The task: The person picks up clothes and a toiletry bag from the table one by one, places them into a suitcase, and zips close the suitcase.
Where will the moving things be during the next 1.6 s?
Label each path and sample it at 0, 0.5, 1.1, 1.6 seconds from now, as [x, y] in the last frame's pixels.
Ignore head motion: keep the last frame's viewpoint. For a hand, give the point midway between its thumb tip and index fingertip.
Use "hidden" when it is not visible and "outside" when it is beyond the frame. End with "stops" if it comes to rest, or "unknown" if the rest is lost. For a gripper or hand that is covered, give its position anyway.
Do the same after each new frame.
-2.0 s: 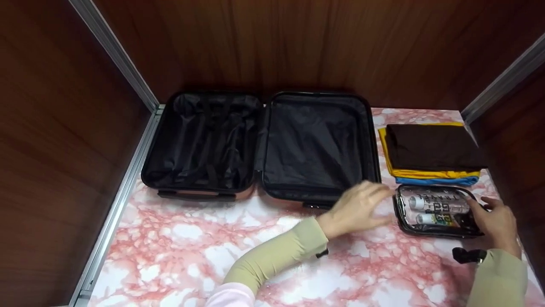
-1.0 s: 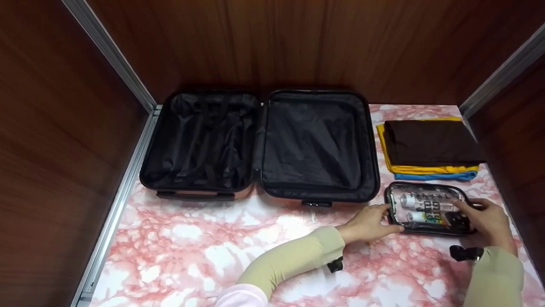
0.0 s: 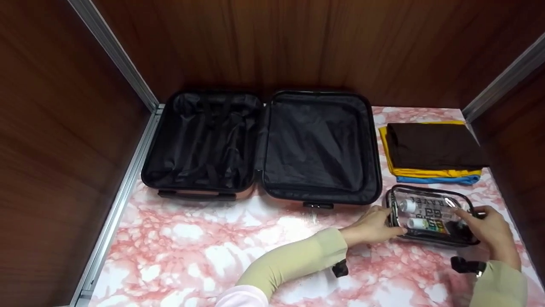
clear toiletry bag: [432, 215] [443, 209] [439, 191] hidden
left hand: [403, 214] [410, 208] [402, 183] unknown
right hand: [471, 207] [486, 202] [483, 184] unknown

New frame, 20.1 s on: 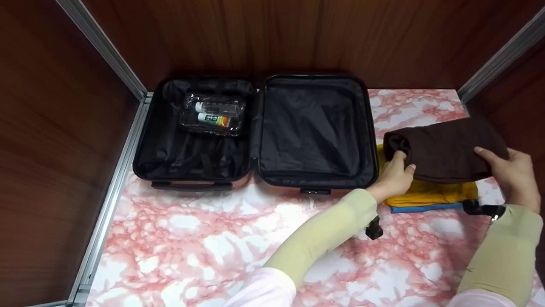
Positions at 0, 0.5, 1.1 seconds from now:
folded dark brown garment: [445, 151] [445, 137] [432, 120]
left hand: [416, 156] [410, 138] [393, 115]
right hand: [479, 146] [479, 132] [466, 118]

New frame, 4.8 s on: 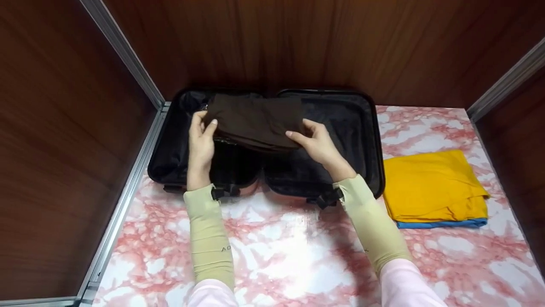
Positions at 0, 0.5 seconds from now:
folded dark brown garment: [254, 121] [233, 127]
left hand: [220, 115] [199, 117]
right hand: [291, 126] [271, 132]

